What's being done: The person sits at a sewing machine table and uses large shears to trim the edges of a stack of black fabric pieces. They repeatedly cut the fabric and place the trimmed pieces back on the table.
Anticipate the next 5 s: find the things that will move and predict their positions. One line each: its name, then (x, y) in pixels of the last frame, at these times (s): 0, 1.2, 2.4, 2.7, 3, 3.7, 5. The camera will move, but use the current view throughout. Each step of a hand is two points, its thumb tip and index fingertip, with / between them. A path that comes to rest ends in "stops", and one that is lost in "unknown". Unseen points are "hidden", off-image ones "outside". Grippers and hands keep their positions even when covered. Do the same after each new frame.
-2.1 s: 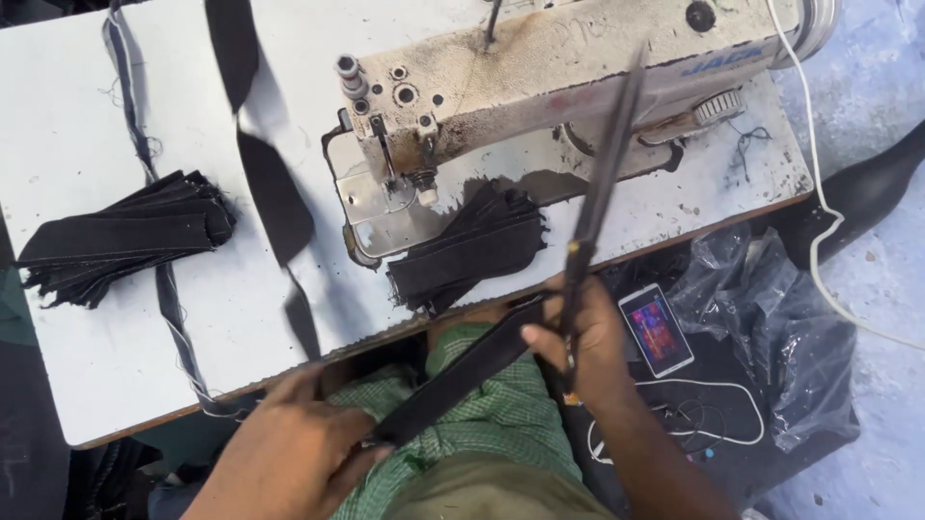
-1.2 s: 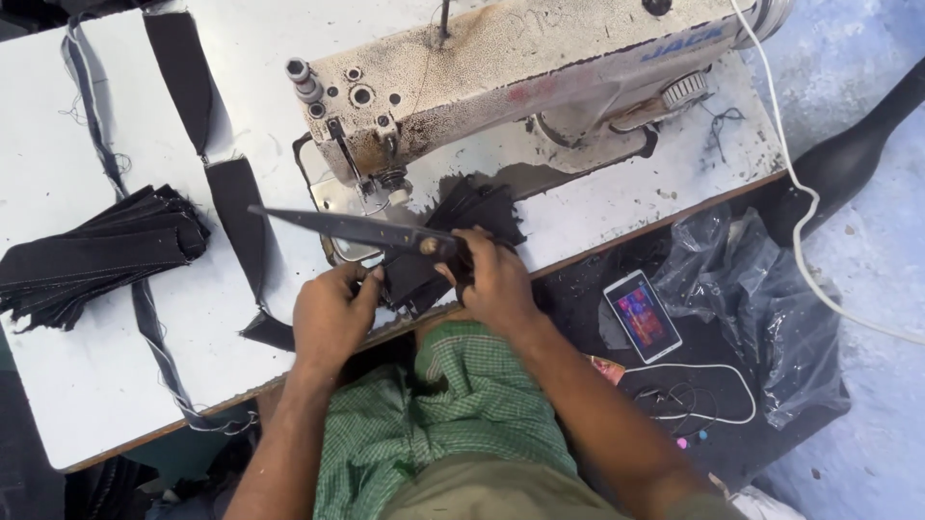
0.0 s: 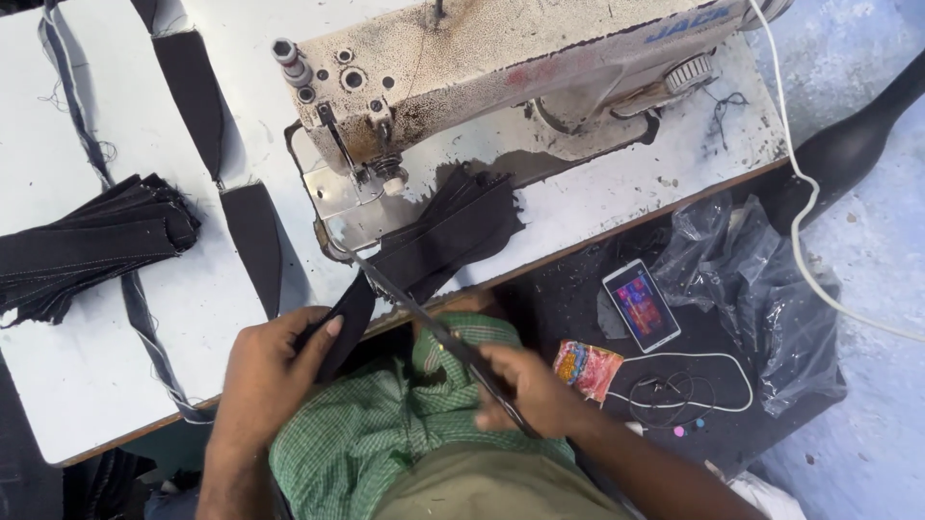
large tailor's shears: (448, 344) (435, 351) (427, 233) (456, 213) (474, 305) (461, 352) (520, 286)
chain of stitched black fabric pieces: (253, 238) (231, 268) (237, 181) (253, 187) (258, 204) (245, 219) (258, 210)
left hand: (336, 328)/(332, 319) (324, 384)/(322, 377) (388, 286)/(362, 295) (341, 334)/(328, 330) (341, 316)/(336, 310) (344, 367)/(344, 363) (337, 299)/(335, 290)
right hand: (474, 418)/(464, 358) (466, 442)/(460, 385) (465, 270)/(489, 228) (471, 272)/(497, 231) (498, 403)/(490, 340) (486, 437)/(482, 386) (523, 378)/(518, 323)

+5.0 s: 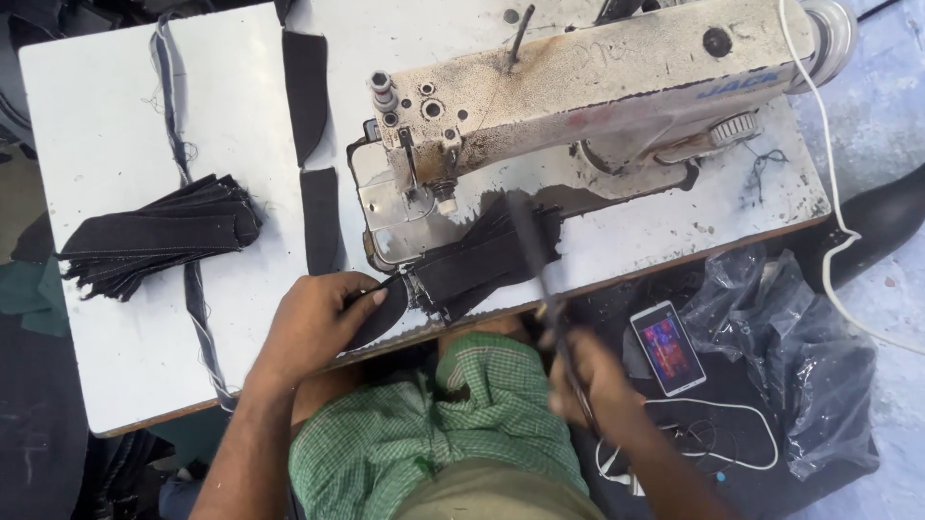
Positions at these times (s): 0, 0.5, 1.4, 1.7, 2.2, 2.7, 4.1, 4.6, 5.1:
large tailor's shears: (551, 306) (478, 365) (621, 224) (628, 197) (498, 374) (479, 363) (536, 318) (487, 366) (504, 233)
chain of stitched black fabric pieces: (321, 209) (320, 212) (317, 216) (305, 200) (312, 198) (311, 195) (310, 196) (315, 194) (337, 191)
left hand: (381, 298)/(378, 291) (384, 307)/(380, 301) (370, 400)/(361, 380) (393, 293)/(389, 284) (388, 290)/(387, 279) (379, 305)/(379, 301) (381, 302)/(381, 297) (383, 306)/(379, 302) (475, 288)/(461, 248)
right hand: (547, 395)/(545, 342) (515, 436)/(491, 418) (551, 307)/(579, 266) (568, 242)/(607, 221) (561, 451)/(515, 416) (509, 437)/(492, 418) (546, 421)/(535, 366) (515, 452)/(502, 412) (532, 269)/(560, 225)

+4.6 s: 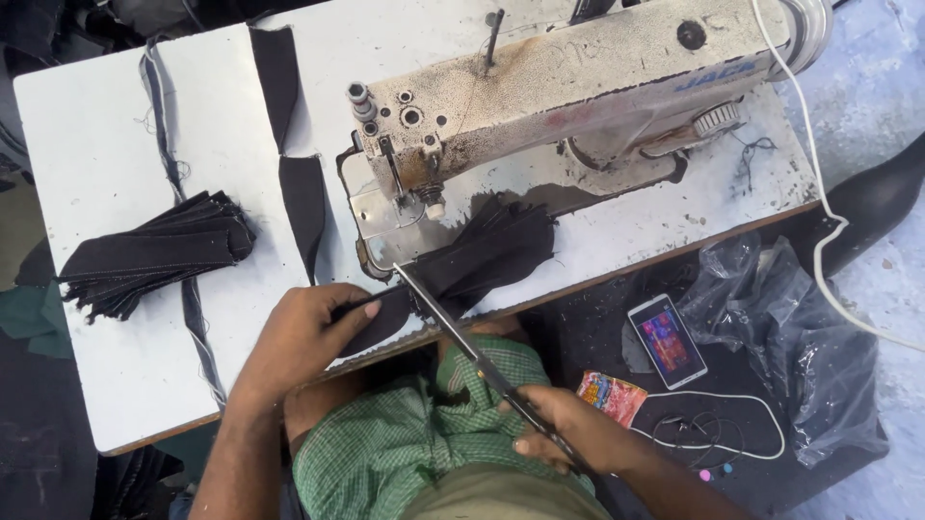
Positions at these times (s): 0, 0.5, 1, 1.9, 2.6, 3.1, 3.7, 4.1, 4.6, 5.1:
large tailor's shears: (484, 365) (493, 233) (483, 224) (462, 325) (638, 198) (547, 297) (468, 353) (500, 344) (605, 257) (551, 171)
chain of stitched black fabric pieces: (302, 202) (323, 199) (329, 200) (356, 224) (310, 230) (313, 221) (328, 219) (333, 217) (323, 168) (323, 168)
left hand: (375, 311)/(372, 306) (466, 288)/(451, 249) (463, 303)/(442, 277) (455, 387)/(426, 366) (356, 361)/(349, 353) (362, 304)/(360, 298) (364, 308)/(360, 302) (359, 334)/(355, 332) (411, 402)/(406, 394) (477, 296)/(450, 229)
right hand: (514, 450)/(502, 411) (523, 266)/(547, 222) (513, 263)/(533, 233) (455, 412)/(475, 348) (556, 262)/(602, 234) (533, 372)/(548, 324) (491, 420)/(476, 396) (511, 437)/(510, 386) (592, 303)/(608, 283) (557, 216)/(572, 181)

